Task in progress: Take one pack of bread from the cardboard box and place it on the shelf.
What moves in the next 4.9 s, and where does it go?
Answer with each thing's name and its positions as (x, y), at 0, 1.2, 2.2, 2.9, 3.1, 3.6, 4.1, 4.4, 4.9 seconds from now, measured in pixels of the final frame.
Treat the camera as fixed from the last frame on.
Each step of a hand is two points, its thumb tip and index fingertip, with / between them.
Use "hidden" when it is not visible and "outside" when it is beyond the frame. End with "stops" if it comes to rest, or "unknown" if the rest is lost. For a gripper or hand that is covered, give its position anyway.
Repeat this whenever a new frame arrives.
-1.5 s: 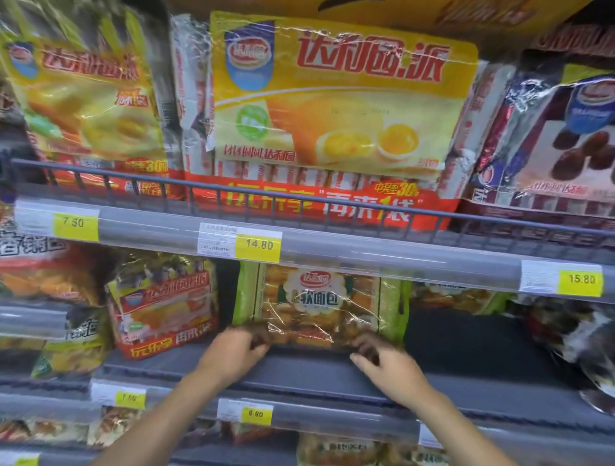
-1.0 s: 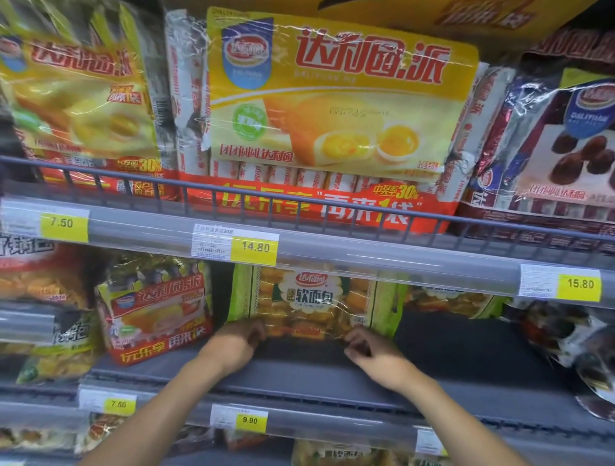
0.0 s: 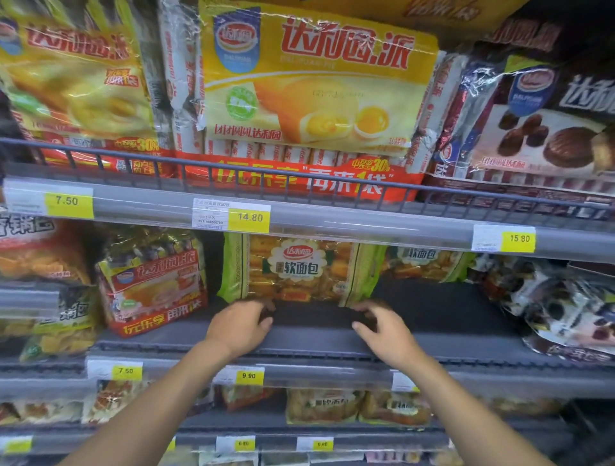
left hand: (271, 317)/(273, 307) outside outside outside outside outside outside outside (403, 363)/(394, 357)
right hand: (354, 319)/(354, 306) outside outside outside outside outside unknown

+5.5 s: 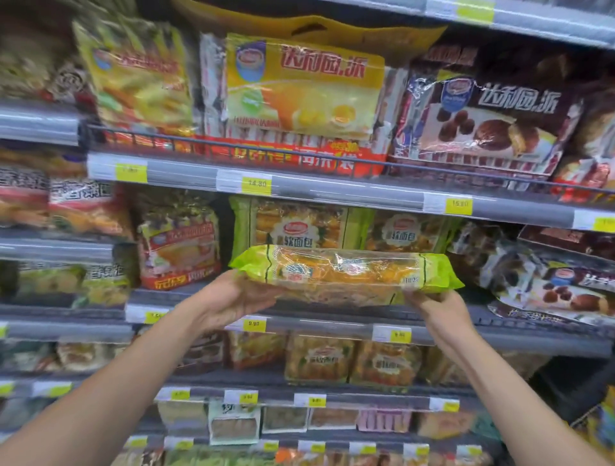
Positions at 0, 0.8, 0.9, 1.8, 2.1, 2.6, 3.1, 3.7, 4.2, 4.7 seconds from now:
green-edged soft bread pack: (346, 273) (313, 260) (310, 257) (301, 246) (301, 245) (300, 244) (297, 244) (302, 240) stops
left hand: (265, 298)/(275, 287) (252, 258)/(245, 262) (251, 255)/(250, 262) (262, 278)/(268, 279) (258, 276)/(266, 271) (260, 278)/(264, 270) (269, 286)/(266, 271) (393, 359)/(393, 324) outside outside
right hand: (402, 290)/(406, 281) (370, 267)/(368, 264) (367, 264)/(365, 261) (327, 288)/(323, 284) (324, 284)/(322, 279) (321, 283)/(322, 278) (332, 292)/(333, 281) (458, 382)/(464, 352) outside outside

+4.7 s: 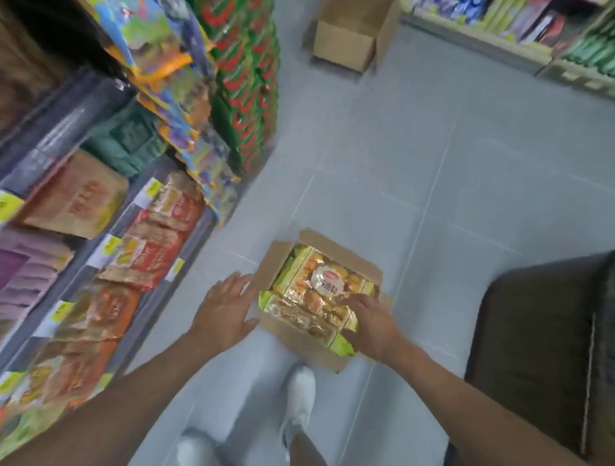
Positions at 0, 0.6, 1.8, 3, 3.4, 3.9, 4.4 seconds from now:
left hand: (253, 326)/(253, 289) (265, 316)/(280, 289) (252, 304)/(263, 289) unknown
right hand: (341, 331)/(341, 304) (322, 349)/(331, 315) (349, 338)/(342, 315) unknown

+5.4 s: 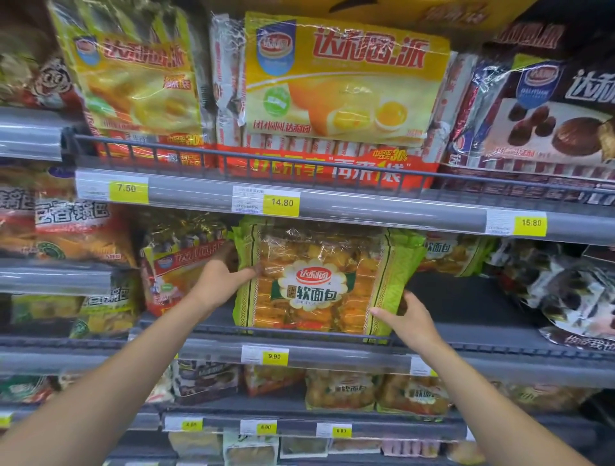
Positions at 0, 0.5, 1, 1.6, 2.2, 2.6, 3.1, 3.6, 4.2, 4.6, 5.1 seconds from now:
green-edged soft bread pack: (320, 283) (319, 284) (304, 284) stops
left hand: (264, 267)/(249, 249) (265, 278)/(227, 254) (336, 338)/(300, 280) outside outside outside outside outside outside outside outside
right hand: (370, 306)/(384, 293) (386, 315)/(408, 294) (478, 385)/(489, 354) outside outside outside outside outside outside outside unknown

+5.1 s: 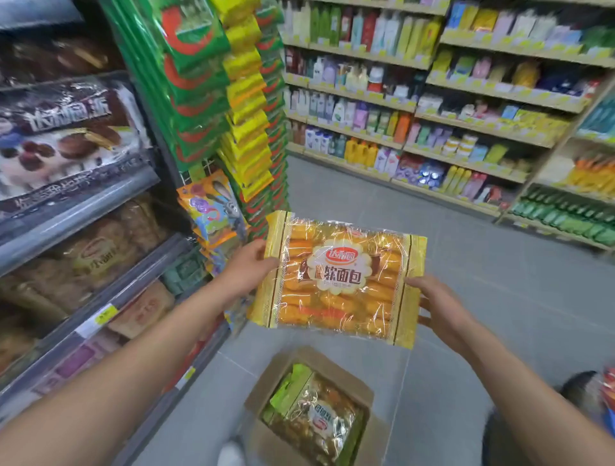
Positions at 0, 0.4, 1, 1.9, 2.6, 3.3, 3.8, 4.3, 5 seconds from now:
yellow-edged soft bread pack: (338, 279) (224, 240) outside outside outside outside outside outside outside
left hand: (282, 259)/(281, 251) (135, 235)/(134, 216) outside outside outside outside outside outside outside
right hand: (404, 279)/(396, 276) (307, 218)/(301, 215) outside outside outside outside outside outside outside

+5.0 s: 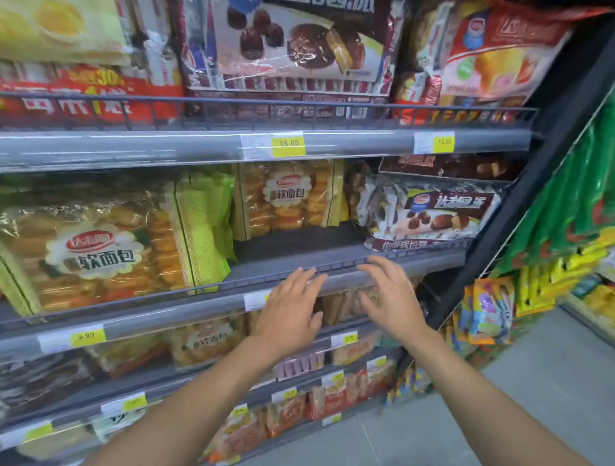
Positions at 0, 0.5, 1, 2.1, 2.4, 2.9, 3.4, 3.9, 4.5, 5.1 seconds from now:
green-edged soft bread pack: hidden outside outside outside outside outside outside outside (599, 368) (445, 310)
left hand: (319, 310)/(323, 272) (404, 447)/(417, 401) outside outside outside outside outside/(523, 422) (533, 367)/(515, 324) (514, 325)/(467, 272) (418, 296)/(395, 266)
right hand: (361, 295)/(360, 270) outside/(491, 446) outside outside outside outside outside outside (589, 243)/(582, 236) (461, 271)/(480, 204)

